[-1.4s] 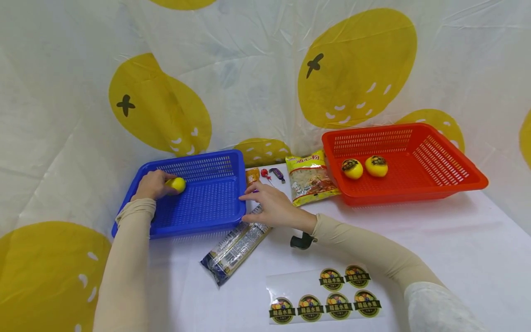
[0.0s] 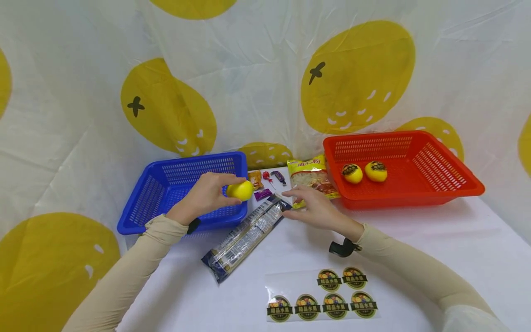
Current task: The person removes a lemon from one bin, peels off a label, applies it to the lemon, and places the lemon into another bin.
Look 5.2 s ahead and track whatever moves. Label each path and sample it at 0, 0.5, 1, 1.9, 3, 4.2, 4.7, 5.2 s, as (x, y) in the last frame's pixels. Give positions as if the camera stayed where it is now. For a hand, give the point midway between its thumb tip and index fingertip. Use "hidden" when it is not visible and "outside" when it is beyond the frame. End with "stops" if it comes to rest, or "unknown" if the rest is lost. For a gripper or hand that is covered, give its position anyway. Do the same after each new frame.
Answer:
yellow lemon: (241, 191) (275, 212) (294, 227) (299, 229) (300, 230) (297, 216) stops
left hand: (248, 192) (283, 214) (303, 229) (309, 231) (300, 230) (305, 251) (322, 276) (328, 280)
right hand: (288, 206) (300, 216) (310, 225) (311, 230) (313, 231) (340, 254) (343, 280) (343, 282)

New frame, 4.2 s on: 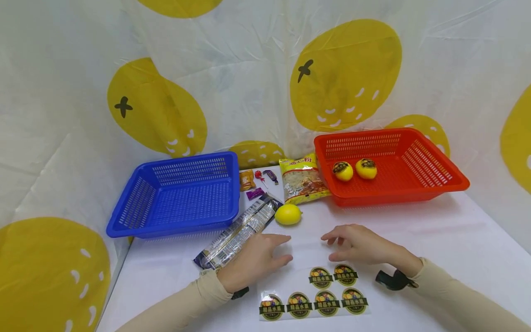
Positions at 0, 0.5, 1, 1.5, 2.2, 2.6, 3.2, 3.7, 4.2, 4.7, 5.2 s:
round dark green and gold fruit label: (320, 278) (320, 278) (320, 278) (321, 279) (322, 282) (323, 281) (313, 273) (308, 266) (302, 261) (297, 258) (294, 258)
left hand: (297, 249) (314, 273) (320, 277) (321, 277) (323, 279) (322, 280) (312, 274) (306, 266) (301, 261) (296, 259) (293, 259)
right hand: (331, 251) (334, 276) (335, 278) (336, 279) (335, 279) (335, 280) (335, 277) (322, 239) (304, 214) (297, 212) (297, 210)

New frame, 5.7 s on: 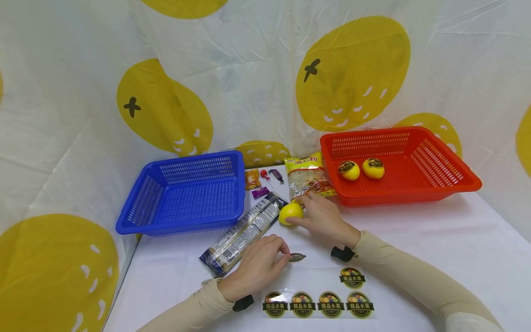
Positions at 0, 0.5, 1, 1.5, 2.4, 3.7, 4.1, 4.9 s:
round dark green and gold fruit label: (295, 257) (293, 258) (292, 260) (290, 236) (291, 217) stops
left hand: (294, 258) (291, 259) (290, 261) (289, 237) (289, 214) (293, 211) stops

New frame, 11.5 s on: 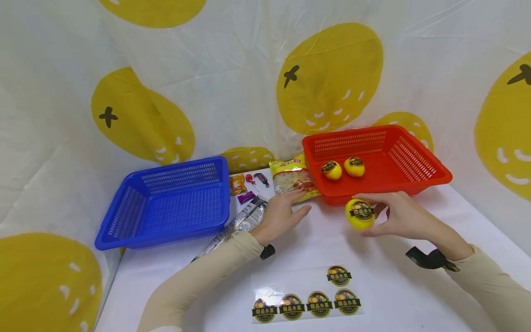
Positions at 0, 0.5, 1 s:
yellow lemon: (360, 214) (386, 176) (382, 155)
round dark green and gold fruit label: (362, 211) (388, 172) (383, 150)
left hand: (314, 200) (328, 190) (332, 187)
right hand: (361, 218) (391, 178) (386, 155)

